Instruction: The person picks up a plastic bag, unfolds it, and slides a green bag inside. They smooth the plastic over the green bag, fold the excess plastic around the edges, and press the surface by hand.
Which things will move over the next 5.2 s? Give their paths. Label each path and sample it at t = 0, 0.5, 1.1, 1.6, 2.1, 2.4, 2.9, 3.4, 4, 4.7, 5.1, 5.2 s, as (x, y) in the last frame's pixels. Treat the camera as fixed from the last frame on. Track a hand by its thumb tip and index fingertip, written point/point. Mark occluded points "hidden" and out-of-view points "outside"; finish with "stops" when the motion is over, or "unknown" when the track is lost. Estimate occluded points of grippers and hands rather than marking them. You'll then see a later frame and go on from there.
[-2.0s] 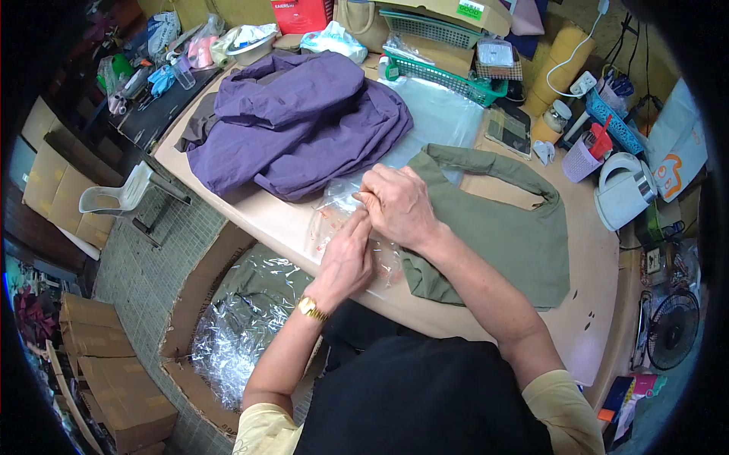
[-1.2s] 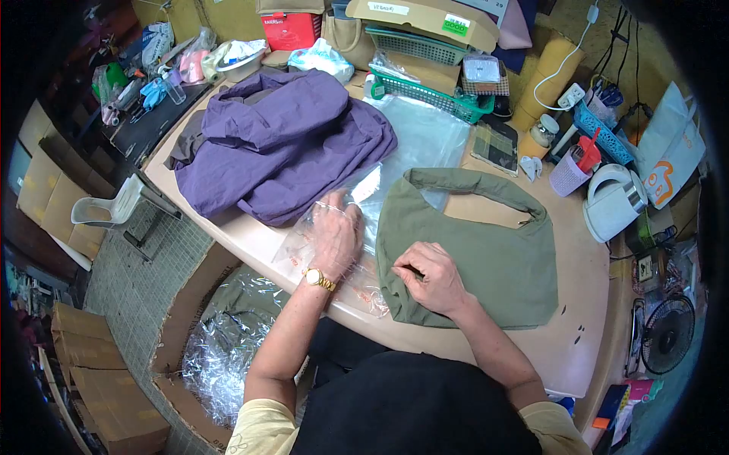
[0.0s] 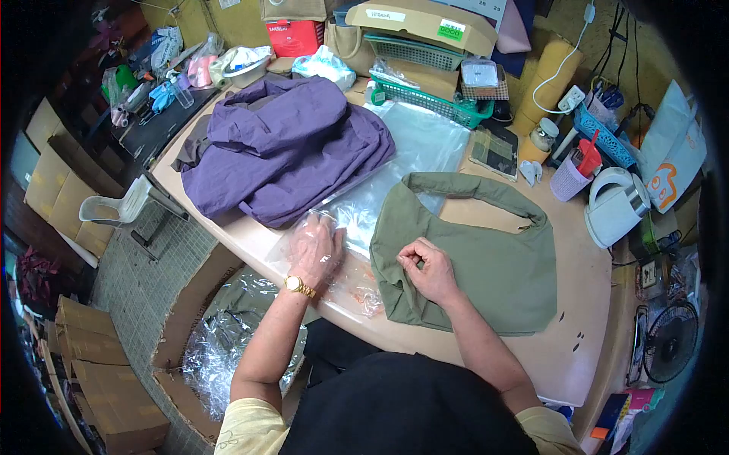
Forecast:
left hand: (337, 232)/(329, 205) (349, 238)/(355, 201) (362, 229)/(354, 196) (355, 223)/(348, 217) (352, 201)/(347, 203) (338, 204)/(339, 203) (335, 202)/(338, 200) (320, 212)/(320, 197) (312, 233)/(308, 208) (305, 234)/(303, 210) (313, 246)/(307, 212) (314, 254)/(305, 216)

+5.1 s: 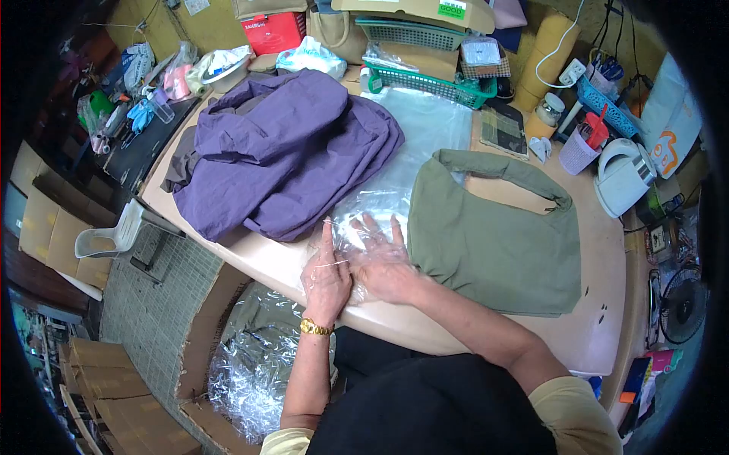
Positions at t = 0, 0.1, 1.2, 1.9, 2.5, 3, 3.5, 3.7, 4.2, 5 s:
olive green fabric shoulder bag: (494, 242) (494, 242) (494, 242) (513, 246) (464, 247) stops
clear plastic bag: (384, 188) (386, 195) (225, 368) (461, 345) (487, 322) (490, 307) (474, 335) stops
left hand: (337, 257)/(325, 221) (339, 266)/(324, 227) outside (487, 309)/(495, 267) (483, 333)/(474, 303) (387, 283)/(387, 260) (454, 354)/(467, 311) (454, 352)/(455, 314) (442, 285)/(432, 280) (449, 290)/(446, 289)
right hand: (349, 270)/(339, 241) (350, 258)/(343, 229) (338, 258)/(332, 239) (544, 280)/(528, 285) (567, 272)/(557, 270) (587, 250)/(588, 240) (529, 271)/(540, 245) (453, 287)/(461, 275) (482, 279)/(493, 266) (470, 293)/(474, 285)

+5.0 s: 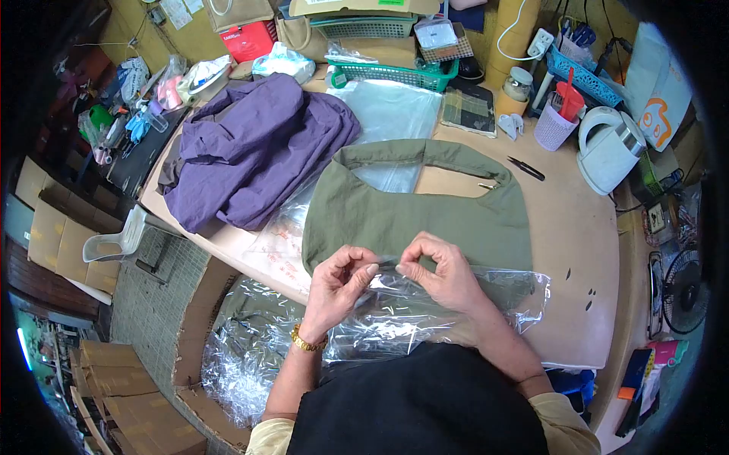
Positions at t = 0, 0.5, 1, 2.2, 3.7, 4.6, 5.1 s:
left hand: (375, 265)/(374, 264) (386, 262)/(383, 266) (392, 251)/(392, 267) (383, 252)/(383, 257) (384, 257)/(381, 267) (387, 260)/(386, 261) (393, 260)/(389, 267)
right hand: (398, 268)/(406, 261) (389, 271)/(404, 272) (391, 261)/(410, 266) (393, 260)/(401, 256) (398, 258)/(407, 257) (401, 254)/(401, 244) (398, 257)/(405, 259)

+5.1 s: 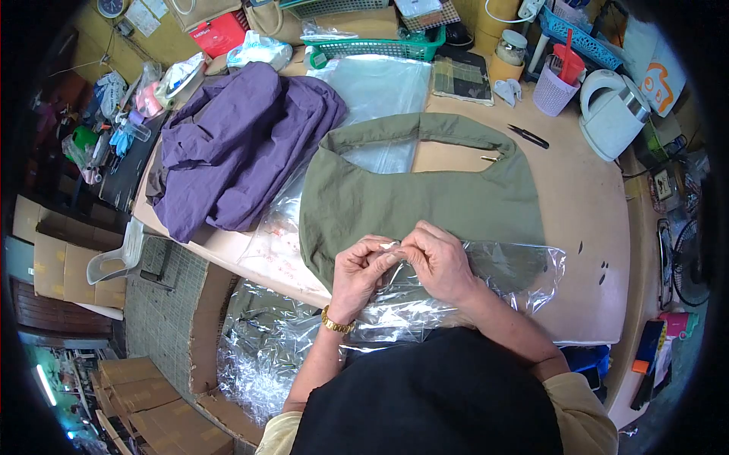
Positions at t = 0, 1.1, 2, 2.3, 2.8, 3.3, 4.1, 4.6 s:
clear plastic bag: (412, 303) (409, 316) (423, 298) (370, 302) (366, 299) (393, 261) (357, 295) (358, 287)
left hand: (395, 251)/(391, 259) (381, 262)/(380, 273) (321, 292)/(342, 285) (219, 215)/(253, 214) (208, 223)/(240, 207) (251, 268)/(261, 265) (223, 217)/(240, 220) (217, 213)/(237, 211)
right hand: (400, 248)/(409, 249) (417, 297)/(434, 281) (529, 230)/(528, 226) (479, 291)/(483, 285) (493, 275)/(491, 271) (506, 234)/(495, 228) (475, 291)/(479, 281) (488, 287)/(486, 293)

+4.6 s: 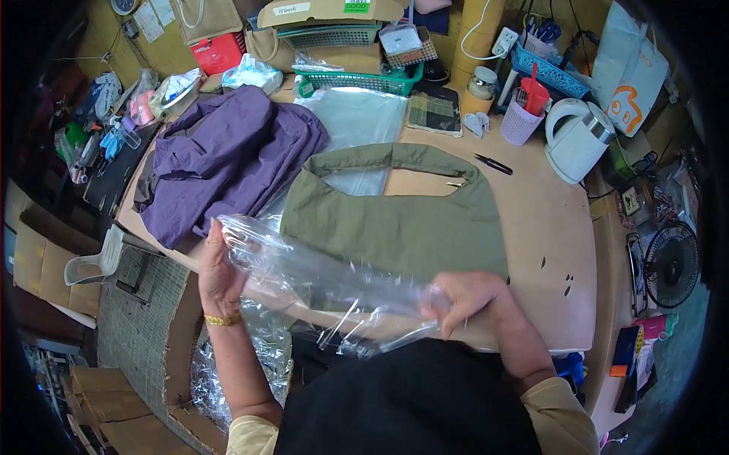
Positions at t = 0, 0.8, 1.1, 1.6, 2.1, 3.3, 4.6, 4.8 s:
olive green fabric shoulder bag: (394, 232) (394, 232) (394, 232) (394, 232) (411, 237) (459, 259) (513, 250) (534, 271)
clear plastic bag: (333, 287) (396, 269) (358, 278) (305, 180) (310, 163) (339, 204) (358, 222) (383, 222)
left hand: (211, 217)/(229, 217) (290, 302)/(307, 291) (229, 284)/(265, 259) (196, 228)/(199, 184) (300, 233)/(287, 203) (298, 269)/(277, 222) (232, 218)/(255, 163) (270, 216)/(283, 170)
right hand: (448, 290)/(447, 297) (516, 209)/(500, 231) (508, 251)/(475, 248) (481, 220)/(472, 172) (458, 283)/(467, 236) (483, 217)/(479, 199) (540, 236)/(530, 213) (562, 257)/(555, 239)

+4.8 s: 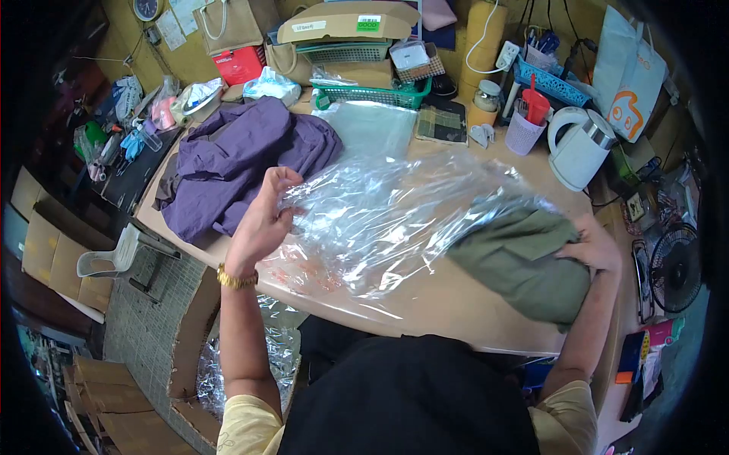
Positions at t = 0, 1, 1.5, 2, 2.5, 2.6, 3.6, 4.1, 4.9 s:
olive green fabric shoulder bag: (522, 257) (528, 297) (532, 242) (522, 129) (528, 240) (513, 238) (462, 256) (420, 215) (428, 162)
clear plastic bag: (387, 216) (382, 203) (376, 206) (346, 64) (346, 182) (344, 181) (347, 148) (335, 149) (420, 150)
left hand: (288, 211)/(301, 170) (254, 126)/(255, 107) (362, 191)/(393, 163) (322, 34)/(319, 9) (347, 284)/(330, 259) (362, 267)/(349, 245) (321, 170)/(310, 156) (325, 137)/(339, 131) (366, 247)/(364, 219)
right hand: (557, 252)/(549, 236) (557, 289)/(556, 275) (572, 260)/(570, 238) (585, 137)/(584, 111) (567, 253)/(565, 239) (557, 247)/(551, 237) (467, 225)/(474, 218) (460, 232)/(460, 216) (464, 141)/(474, 137)

